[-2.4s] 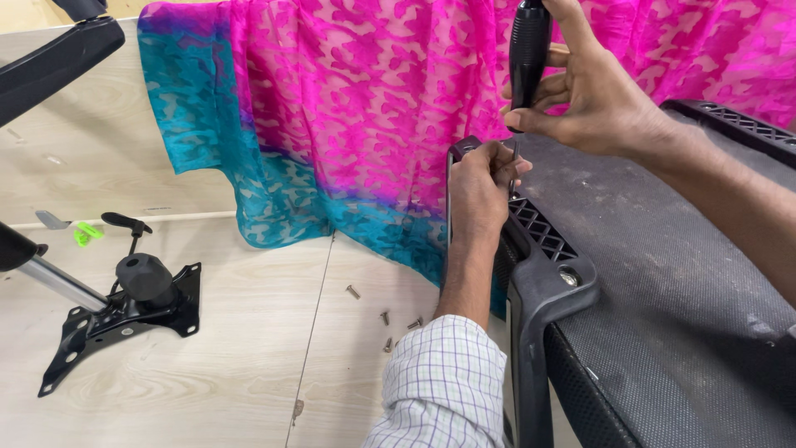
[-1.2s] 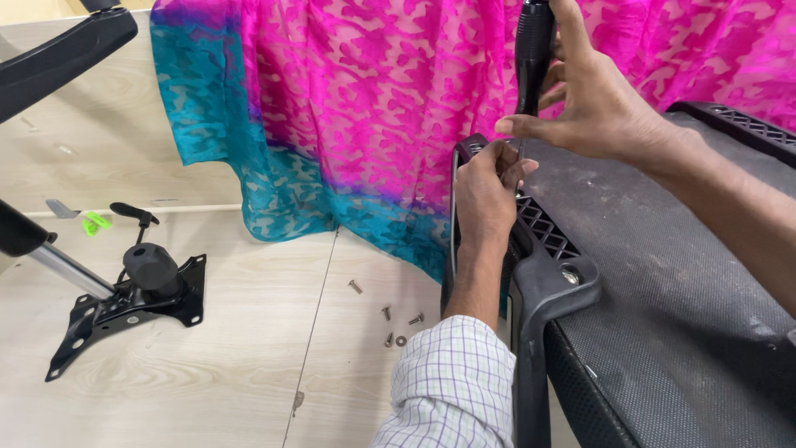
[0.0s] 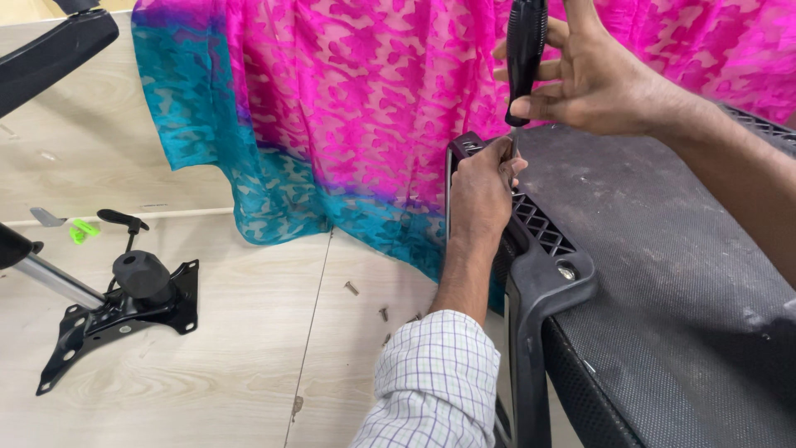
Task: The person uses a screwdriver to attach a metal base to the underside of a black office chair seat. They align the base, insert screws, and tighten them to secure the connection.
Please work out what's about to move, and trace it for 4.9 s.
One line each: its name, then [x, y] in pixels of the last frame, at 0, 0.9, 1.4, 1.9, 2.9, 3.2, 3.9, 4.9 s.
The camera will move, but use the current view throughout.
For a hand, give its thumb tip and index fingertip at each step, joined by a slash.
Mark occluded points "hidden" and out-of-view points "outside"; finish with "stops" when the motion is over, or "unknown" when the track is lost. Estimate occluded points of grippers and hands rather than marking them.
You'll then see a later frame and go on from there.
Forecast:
black-handled screwdriver: [524, 68] [515, 78] [527, 72] [518, 72] [551, 57] [530, 62] [547, 76] [526, 80]
left hand: [529, 152]/[518, 158] [528, 153]/[526, 159] [535, 154]/[524, 159] [540, 151]/[519, 163] [535, 167]/[517, 152] [537, 154]/[516, 153] [532, 156]/[519, 162] [527, 155]/[515, 155]
right hand: [523, 101]/outside [508, 104]/[557, 7] [520, 89]/outside [513, 97]/outside [532, 84]/outside [531, 91]/outside [534, 97]/[574, 33] [520, 98]/[534, 30]

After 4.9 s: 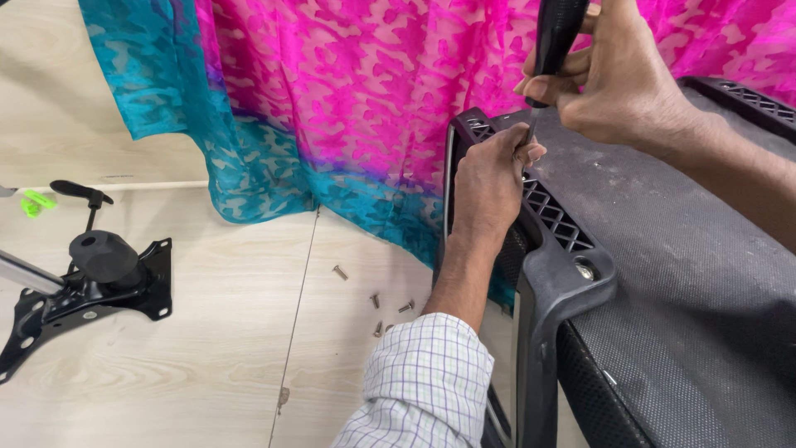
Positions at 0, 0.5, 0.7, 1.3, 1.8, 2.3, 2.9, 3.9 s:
black-handled screwdriver: [551, 56] [568, 49] [548, 45] [559, 46] [549, 36] [551, 44] [585, 39] [557, 42]
left hand: [545, 143]/[530, 142] [548, 141]/[528, 154] [538, 137]/[533, 149] [543, 139]/[532, 150] [550, 165]/[524, 168] [552, 174]/[529, 174] [554, 172]/[531, 167] [540, 175]/[531, 161]
right hand: [543, 78]/outside [542, 75]/outside [537, 82]/outside [542, 72]/outside [515, 87]/outside [546, 105]/[543, 41] [571, 90]/[554, 30] [540, 91]/[548, 29]

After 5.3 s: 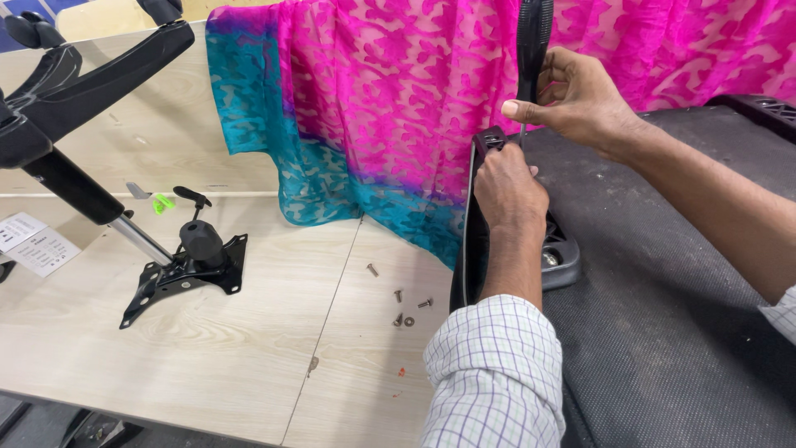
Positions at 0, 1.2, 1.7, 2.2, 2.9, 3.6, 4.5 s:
black-handled screwdriver: [530, 65] [532, 67] [565, 65] [592, 113] [605, 112] [604, 115] [589, 118]
left hand: [532, 175]/[523, 168] [531, 181]/[523, 171] [557, 169]/[546, 174] [578, 256]/[569, 241] [575, 253]/[569, 246] [577, 251]/[564, 253] [576, 249]/[567, 247]
right hand: [510, 110]/[518, 80] [511, 116]/[514, 80] [556, 84]/[550, 55] [577, 163]/[571, 127] [587, 178]/[579, 137] [579, 183]/[574, 140] [588, 177]/[561, 137]

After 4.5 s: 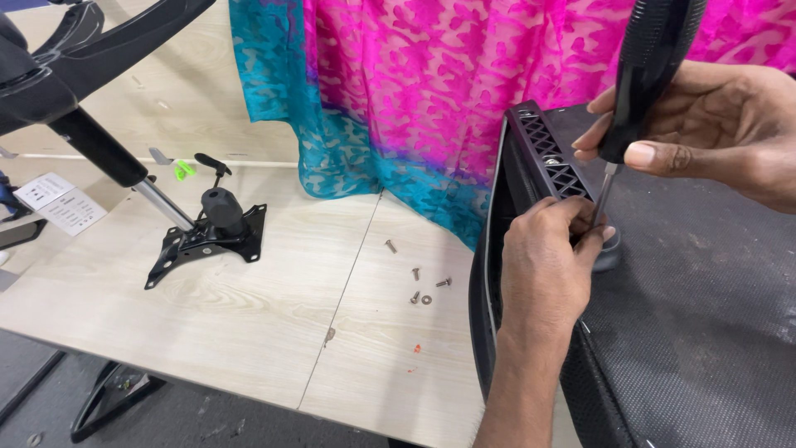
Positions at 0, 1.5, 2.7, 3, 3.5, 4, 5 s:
black-handled screwdriver: [638, 90] [634, 111] [638, 109] [636, 106] [635, 108] [644, 106] [647, 102]
right hand: [631, 154]/[605, 111] [633, 139]/[608, 95] [626, 148]/[607, 96] [621, 147]/[610, 100] [625, 142]/[617, 99] stops

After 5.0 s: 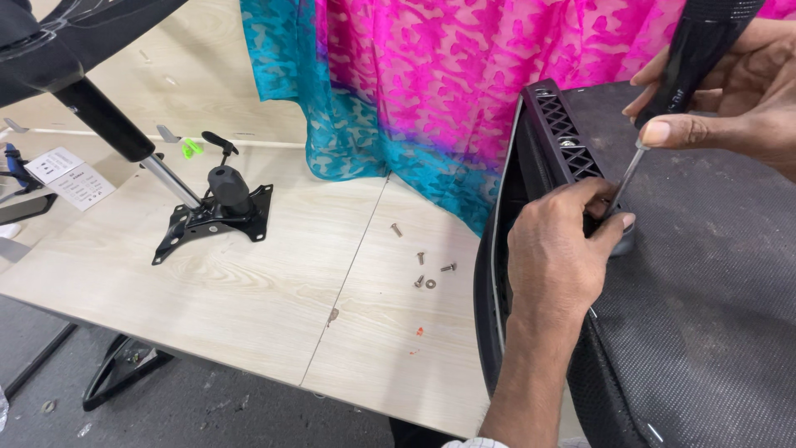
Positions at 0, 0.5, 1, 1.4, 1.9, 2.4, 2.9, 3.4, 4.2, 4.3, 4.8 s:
black-handled screwdriver: [678, 81] [689, 89] [689, 65] outside outside outside outside outside outside outside outside
left hand: [627, 220]/[611, 206] [636, 222]/[614, 208] [632, 209]/[620, 202] [632, 162]/[570, 90] [595, 129]/[551, 86] [594, 127]/[543, 89] [594, 125]/[542, 90] [594, 124]/[547, 92] [597, 124]/[549, 93] [595, 114]/[545, 79] [564, 87]/[542, 80]
right hand: [644, 129]/[641, 83] [645, 140]/[642, 94] [659, 115]/[657, 66] outside outside outside [586, 4]/outside [580, 4]/outside [553, 24]/outside [549, 19]/outside [560, 19]/[571, 7]

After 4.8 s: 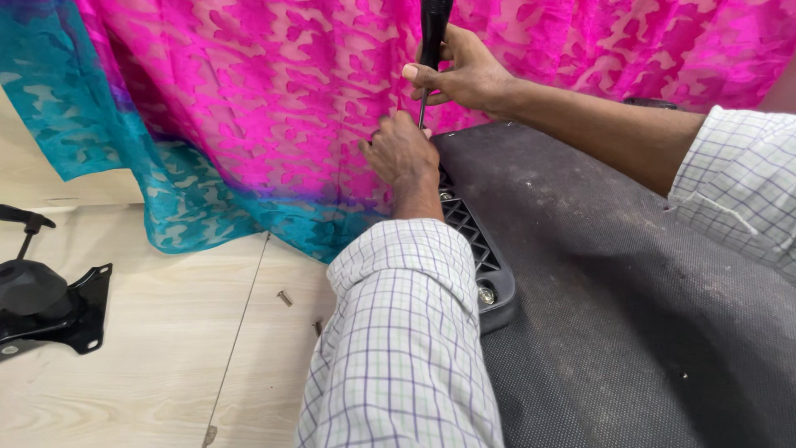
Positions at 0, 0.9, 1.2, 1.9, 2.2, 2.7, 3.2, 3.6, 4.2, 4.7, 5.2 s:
black-handled screwdriver: [430, 50] [436, 49] [436, 50] [434, 50] [447, 54] [680, 164] [599, 296] [561, 276] [598, 218] [580, 292] [677, 195]
black office chair seat with armrests: [609, 280] [609, 280] [609, 280] [609, 280] [609, 280] [609, 280] [588, 325] [569, 323] [589, 333] stops
left hand: [427, 131]/[406, 125] [418, 130]/[411, 124] [420, 130]/[410, 122] [425, 126]/[411, 121] [432, 130]/[395, 116] [470, 254]/[431, 247] [475, 247]/[438, 256] [461, 226]/[428, 234] [280, 243]/[247, 243] [182, 196]/[69, 199] [154, 126]/[98, 104]
right hand: [408, 69]/[418, 56] [431, 62]/[426, 39] [423, 65]/[439, 19] [414, 65]/[434, 20] [440, 40]/[450, 36] [627, 199]/[626, 189] [572, 334]/[593, 308] [547, 313]/[567, 289] [552, 260]/[560, 234] [543, 297]/[546, 304] [628, 239]/[616, 231]

